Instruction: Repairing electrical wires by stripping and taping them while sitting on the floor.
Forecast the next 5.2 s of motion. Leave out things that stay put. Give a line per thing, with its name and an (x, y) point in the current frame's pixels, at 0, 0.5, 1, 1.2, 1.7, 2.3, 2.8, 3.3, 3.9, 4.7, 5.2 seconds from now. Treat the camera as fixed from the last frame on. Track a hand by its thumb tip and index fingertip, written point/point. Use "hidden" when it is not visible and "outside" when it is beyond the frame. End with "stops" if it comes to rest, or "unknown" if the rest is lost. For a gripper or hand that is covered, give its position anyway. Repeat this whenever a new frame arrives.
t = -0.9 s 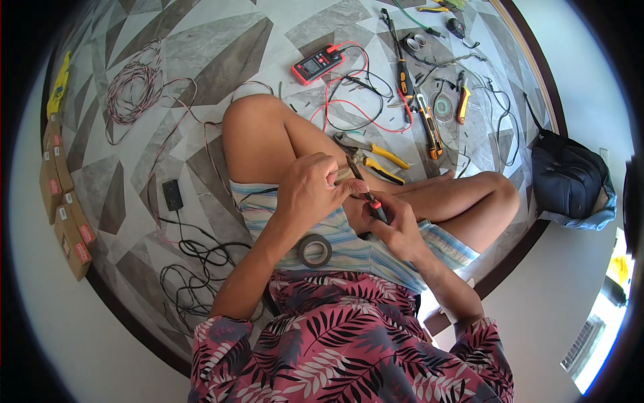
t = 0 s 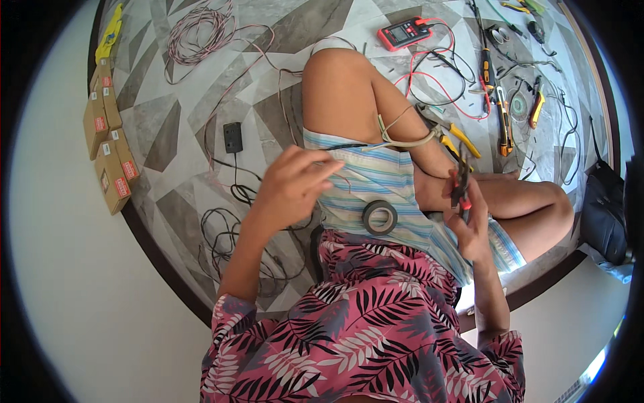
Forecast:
red and black wire stripper: (463, 191) (364, 200) (424, 187) (393, 187) (419, 204) (410, 201) (410, 200) (411, 198) (410, 200) (461, 124) (482, 125)
left hand: (329, 186)/(336, 168) (352, 197)/(356, 181) (362, 181)/(365, 173) (366, 181)/(368, 174) (365, 163)/(365, 149) (389, 168)/(387, 161) (391, 168)/(389, 161) (390, 176)/(386, 166) (417, 202)/(362, 188) (362, 161)/(365, 150) (352, 158)/(356, 142)
right hand: (448, 214)/(451, 174) (376, 205)/(374, 170) (406, 184)/(415, 161) (389, 198)/(391, 160) (408, 224)/(409, 202) (398, 228)/(391, 205) (397, 225)/(391, 206) (401, 216)/(405, 198) (397, 222)/(398, 209) (450, 122)/(467, 112) (373, 150)/(366, 142)

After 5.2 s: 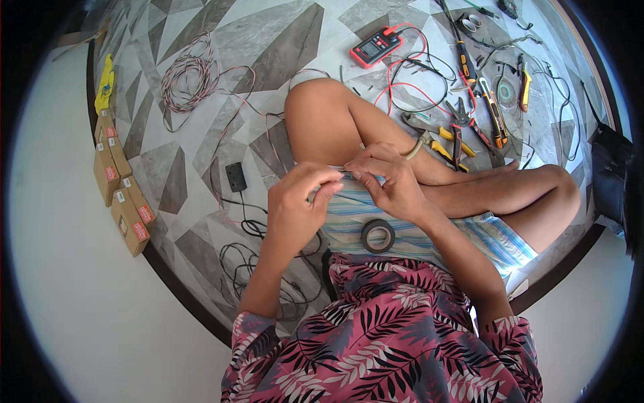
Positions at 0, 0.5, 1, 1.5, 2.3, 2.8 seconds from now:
left hand: (338, 186)/(338, 172) (341, 198)/(338, 170) (343, 175)/(337, 178) (343, 182)/(339, 177) (343, 179)/(339, 176) (334, 172)/(331, 171)
right hand: (358, 174)/(350, 168) (351, 186)/(349, 179) (352, 181)/(350, 178) (354, 179)/(353, 178) (352, 174)/(353, 174) (355, 179)/(352, 165)

